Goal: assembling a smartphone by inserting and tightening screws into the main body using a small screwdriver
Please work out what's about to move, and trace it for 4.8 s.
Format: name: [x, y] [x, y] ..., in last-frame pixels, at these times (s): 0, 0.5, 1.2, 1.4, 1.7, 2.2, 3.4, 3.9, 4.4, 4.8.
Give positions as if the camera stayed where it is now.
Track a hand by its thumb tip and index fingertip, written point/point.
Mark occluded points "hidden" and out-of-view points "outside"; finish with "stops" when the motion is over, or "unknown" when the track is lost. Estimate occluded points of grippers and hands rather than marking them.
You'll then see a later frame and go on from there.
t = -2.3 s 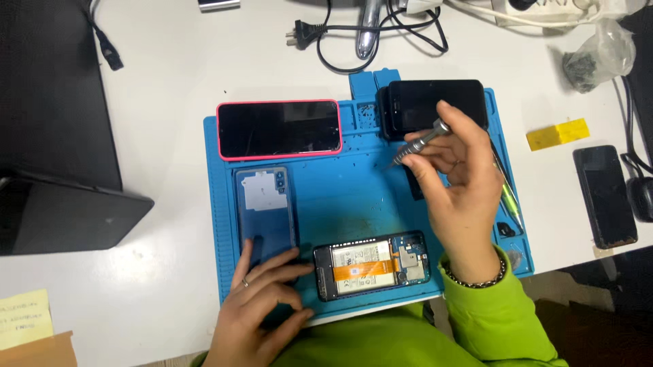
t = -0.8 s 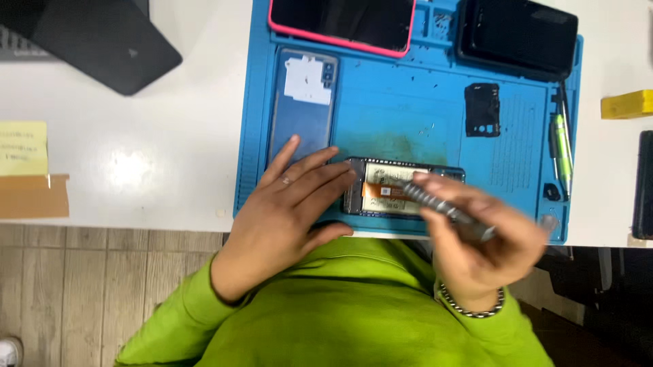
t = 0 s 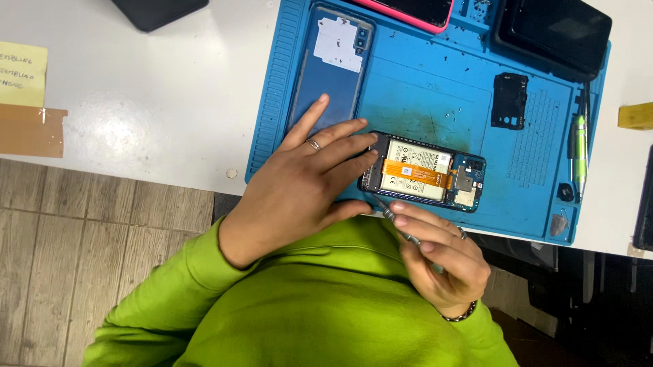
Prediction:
silver precision screwdriver: [406, 233] [406, 232] [405, 235] [405, 235] [415, 225] [400, 185] [396, 188] [398, 182] [398, 191] [414, 179]
right hand: [401, 241]/[425, 249] [399, 239]/[424, 250] [397, 242]/[421, 253] [397, 239]/[422, 250] [398, 231]/[436, 206] [389, 198]/[423, 155] [367, 193]/[425, 150] [372, 194]/[423, 151] [380, 199]/[423, 166] [385, 185]/[448, 147]

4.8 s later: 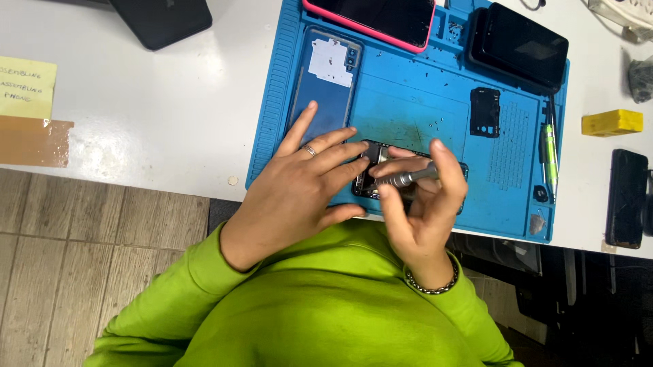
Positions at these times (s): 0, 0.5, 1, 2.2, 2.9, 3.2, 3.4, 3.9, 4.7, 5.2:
silver precision screwdriver: [406, 178] [414, 180] [425, 183] [580, 179] [573, 196] [583, 196] outside outside outside outside
left hand: [364, 215]/[367, 162] [367, 200]/[367, 156] [367, 200]/[368, 157] [360, 193]/[368, 156] [360, 192]/[369, 157] [359, 194]/[367, 159] [359, 192]/[365, 158] [364, 198]/[373, 156] [330, 198]/[342, 188] [307, 218]/[319, 201]
right hand: [380, 186]/[435, 148] [391, 185]/[449, 149] [402, 182]/[468, 155] [560, 174]/[607, 164] [544, 188]/[577, 191] [559, 185]/[593, 189] outside [647, 156]/outside outside outside

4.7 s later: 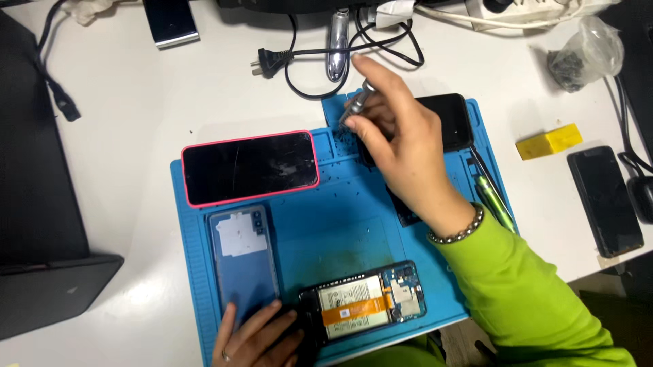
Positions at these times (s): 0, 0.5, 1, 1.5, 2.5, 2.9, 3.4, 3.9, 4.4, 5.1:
silver precision screwdriver: [356, 104] [392, 88] [376, 94] [397, 89] outside outside outside outside outside outside
left hand: [298, 349]/[306, 331] [291, 353]/[296, 331] [293, 352]/[295, 326] [294, 353]/[302, 334] outside/[278, 361] outside/[304, 358] [302, 362]/[307, 366] [303, 365]/outside outside outside
right hand: [349, 117]/[360, 63] [379, 100]/[407, 43] [364, 108]/[381, 55] [381, 102]/[420, 40] outside outside outside outside outside/[347, 359] outside

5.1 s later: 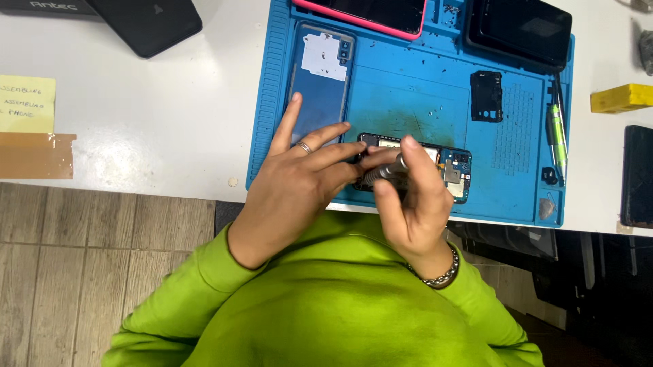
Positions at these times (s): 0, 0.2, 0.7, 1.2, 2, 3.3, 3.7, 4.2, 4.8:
silver precision screwdriver: [388, 171] [386, 175] [395, 177] [385, 180] [381, 189] [391, 179] stops
left hand: [360, 172]/[364, 170] [358, 171]/[364, 171] [357, 172]/[363, 171] [356, 172]/[361, 168] [354, 172]/[361, 171] [355, 176]/[364, 159] [345, 158]/[351, 139] [352, 225]/[354, 194] [360, 230]/[359, 193]
right hand: [377, 185]/[408, 143] [378, 186]/[408, 152] [360, 192]/[419, 159] [379, 191]/[411, 164] [388, 196]/[411, 182] [368, 192]/[420, 167] [360, 194]/[423, 164] [384, 189]/[417, 158] [368, 184]/[418, 159]

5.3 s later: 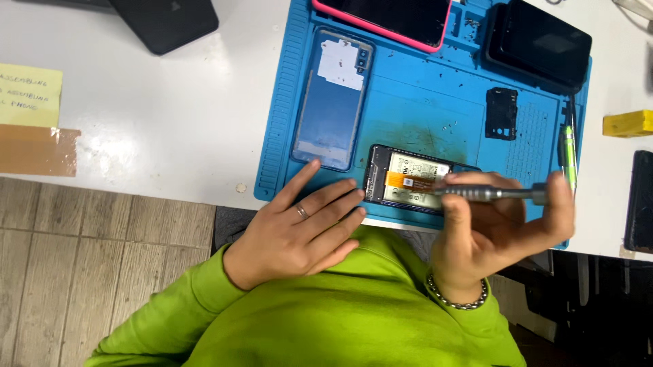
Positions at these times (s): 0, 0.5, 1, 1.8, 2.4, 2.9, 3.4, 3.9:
silver precision screwdriver: [484, 193] [520, 207] [585, 187] [583, 194] [585, 196] [569, 191] [570, 189] [575, 189]
left hand: [364, 244]/[362, 211] [429, 206]/[431, 203] [474, 35]/outside [467, 39]/[446, 48] [469, 61]/[461, 72] [381, 192]/[383, 187] [382, 195]/[385, 194] [384, 193]/[387, 195]
right hand: [457, 187]/[553, 184] [480, 213]/[600, 195] [558, 187]/outside [556, 194]/[646, 187] [561, 194]/outside [569, 185]/[564, 187] [556, 185]/[625, 190] [552, 182]/[639, 194]

